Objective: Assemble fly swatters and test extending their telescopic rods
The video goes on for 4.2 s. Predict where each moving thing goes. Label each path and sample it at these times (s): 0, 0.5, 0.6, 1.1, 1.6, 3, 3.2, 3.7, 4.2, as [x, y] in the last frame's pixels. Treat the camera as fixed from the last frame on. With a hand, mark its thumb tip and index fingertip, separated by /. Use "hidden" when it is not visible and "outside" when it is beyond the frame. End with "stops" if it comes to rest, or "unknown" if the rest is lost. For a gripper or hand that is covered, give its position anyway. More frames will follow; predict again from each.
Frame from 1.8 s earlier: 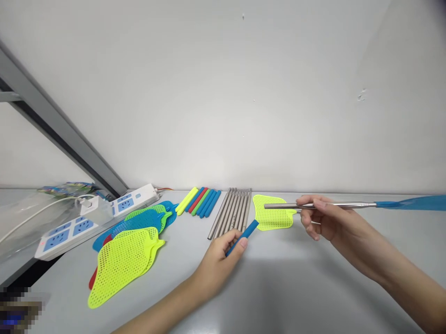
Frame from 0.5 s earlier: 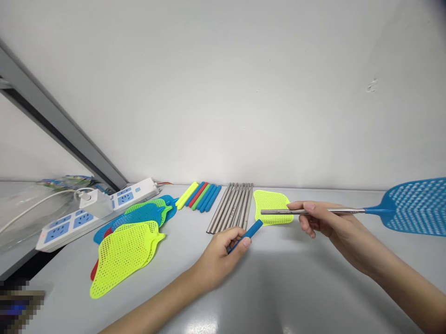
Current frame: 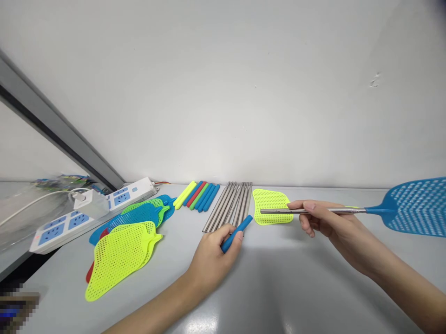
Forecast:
blue fly swatter with telescopic metal rod: [364, 211] [364, 210] [364, 210] [362, 209] [360, 208] [349, 211] [348, 212] [350, 217] [343, 219]
blue handle grip: [237, 233] [235, 233] [235, 233] [249, 246] [246, 241] [254, 248] [257, 251] [269, 268] [270, 266]
left hand: [241, 236]/[237, 248] [240, 236]/[236, 249] [240, 237]/[235, 250] [249, 257]/[250, 266] [248, 251]/[252, 251] [253, 257]/[259, 251] [255, 260]/[261, 255] [270, 276]/[266, 289] [272, 272]/[268, 288]
right hand: [311, 202]/[289, 204] [312, 201]/[292, 201] [312, 201]/[292, 201] [312, 199]/[291, 201] [313, 199]/[292, 203] [303, 211]/[284, 218] [305, 210]/[285, 216] [300, 217]/[299, 250] [295, 218]/[280, 235]

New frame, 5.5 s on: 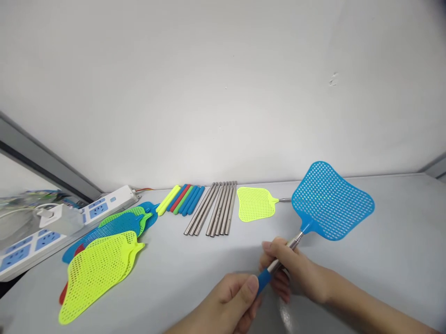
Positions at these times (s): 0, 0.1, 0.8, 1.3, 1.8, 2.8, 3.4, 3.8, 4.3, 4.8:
blue fly swatter with telescopic metal rod: [307, 227] [302, 223] [292, 221] [300, 243] [314, 248] [319, 248] [290, 218] [224, 189] [188, 260] [178, 296]
blue handle grip: [260, 283] [262, 282] [260, 292] [263, 326] [254, 333] [265, 311] [245, 331] [255, 306] outside [310, 281]
left hand: [255, 273]/[255, 315] [257, 278]/[264, 315] [261, 282]/[260, 324] [267, 288]/outside [266, 291]/outside [269, 283]/[267, 326] [268, 275]/[279, 283] [244, 252]/[251, 231] [201, 281]/[232, 237] [189, 280]/[201, 222]
right hand: [264, 242]/[284, 282] [261, 240]/[276, 282] [286, 211]/[283, 235] [295, 231]/[296, 263] [304, 237]/[303, 277] [303, 233]/[306, 271] [286, 207]/[264, 234] [270, 233]/[238, 243] [313, 332]/[281, 320] [327, 279]/[301, 278]

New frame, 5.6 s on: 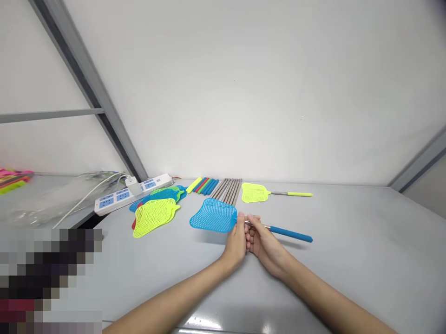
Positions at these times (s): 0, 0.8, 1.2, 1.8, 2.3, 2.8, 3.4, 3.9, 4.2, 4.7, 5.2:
blue fly swatter with telescopic metal rod: [233, 220] [234, 224] [232, 221] [238, 223] [236, 224] [236, 223] [236, 220] [224, 212] [222, 216] [226, 216] [225, 221]
blue handle grip: [291, 235] [294, 238] [296, 239] [299, 237] [296, 234] [296, 232] [296, 229] [304, 226] [306, 233] [298, 235] [302, 233]
left hand: [243, 215]/[257, 216] [245, 217]/[259, 222] [238, 215]/[251, 231] [250, 219]/[251, 236] [246, 221]/[245, 237] [246, 220]/[247, 232] [245, 216]/[244, 229] [232, 206]/[236, 218] [230, 209]/[236, 222] [237, 211]/[243, 225] [248, 217]/[245, 236]
right hand: [250, 218]/[247, 231] [249, 225]/[251, 235] [250, 221]/[247, 234] [250, 220]/[254, 237] [248, 224]/[253, 237] [249, 222]/[252, 234] [250, 219]/[252, 230] [259, 214]/[262, 227] [254, 217]/[251, 232] [255, 217]/[251, 231] [251, 221]/[253, 238]

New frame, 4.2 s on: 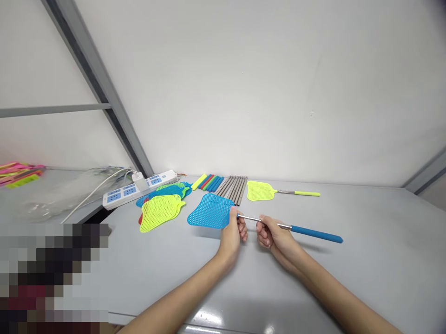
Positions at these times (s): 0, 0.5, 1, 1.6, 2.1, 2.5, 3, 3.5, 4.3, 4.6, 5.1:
blue fly swatter with telescopic metal rod: [229, 213] [232, 213] [231, 218] [229, 225] [229, 224] [232, 225] [232, 226] [231, 227] [230, 226] [230, 219] [230, 213]
blue handle grip: [316, 234] [309, 235] [312, 234] [309, 232] [309, 231] [305, 226] [305, 227] [306, 226] [307, 228] [305, 232] [306, 234]
left hand: [237, 207]/[242, 220] [244, 209]/[250, 223] [255, 216]/[252, 234] [255, 223]/[253, 238] [255, 222]/[256, 239] [256, 219]/[256, 236] [256, 219]/[254, 236] [251, 217]/[255, 237] [254, 217]/[254, 237] [251, 213]/[254, 234] [252, 210]/[255, 231]
right hand: [261, 215]/[258, 231] [262, 216]/[258, 230] [259, 220]/[261, 237] [259, 226]/[263, 240] [259, 224]/[264, 240] [259, 222]/[268, 238] [260, 222]/[267, 238] [260, 224]/[267, 239] [258, 221]/[263, 239] [258, 219]/[260, 235] [259, 217]/[261, 231]

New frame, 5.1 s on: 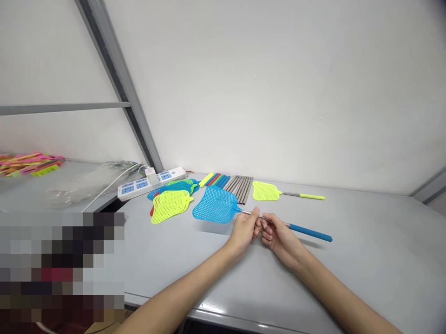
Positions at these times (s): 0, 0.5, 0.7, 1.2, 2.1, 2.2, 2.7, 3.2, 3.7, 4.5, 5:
blue fly swatter with telescopic metal rod: [238, 210] [240, 206] [241, 206] [238, 203] [234, 198] [232, 197] [228, 193] [225, 191] [224, 190] [219, 202] [216, 209]
blue handle grip: [310, 233] [315, 231] [316, 231] [319, 231] [323, 232] [324, 233] [324, 236] [325, 237] [327, 237] [323, 230] [319, 235]
left hand: [259, 208]/[260, 228] [259, 204]/[260, 224] [259, 204]/[258, 223] [256, 200]/[254, 218] [249, 196]/[247, 213] [248, 196]/[246, 213] [241, 193]/[240, 209] [235, 189]/[235, 205] [231, 187]/[233, 203] [218, 193]/[232, 196] [219, 202]/[236, 205]
right hand: [265, 215]/[267, 228] [268, 212]/[272, 223] [268, 212]/[272, 223] [270, 210]/[274, 222] [272, 209]/[275, 222] [271, 209]/[275, 222] [271, 210]/[275, 224] [272, 209]/[276, 224] [273, 210]/[277, 224] [273, 213]/[278, 227] [267, 218]/[267, 233]

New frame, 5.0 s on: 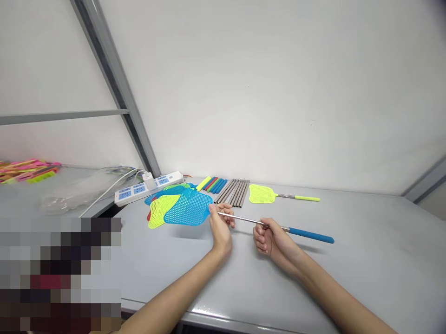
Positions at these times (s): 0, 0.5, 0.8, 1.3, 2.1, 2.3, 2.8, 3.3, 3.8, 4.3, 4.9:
blue fly swatter with telescopic metal rod: [213, 212] [208, 214] [208, 220] [210, 221] [209, 212] [209, 212] [211, 210] [210, 208] [210, 207] [209, 206] [201, 220]
blue handle grip: [311, 236] [309, 236] [309, 232] [309, 229] [309, 224] [309, 225] [310, 224] [312, 224] [314, 225] [318, 224] [314, 237]
left hand: [215, 205]/[232, 208] [253, 216]/[257, 238] [253, 217]/[257, 241] [254, 221]/[251, 237] [245, 213]/[238, 226] [245, 212]/[238, 226] [243, 211]/[236, 225] [240, 210]/[233, 222] [237, 208]/[230, 218] [236, 207]/[228, 218] [259, 220]/[254, 245]
right hand: [262, 220]/[262, 234] [259, 220]/[261, 237] [260, 221]/[264, 239] [259, 221]/[266, 236] [260, 215]/[270, 230] [262, 215]/[271, 231] [264, 214]/[274, 229] [267, 214]/[277, 229] [267, 213]/[278, 228] [271, 213]/[282, 228] [262, 222]/[268, 243]

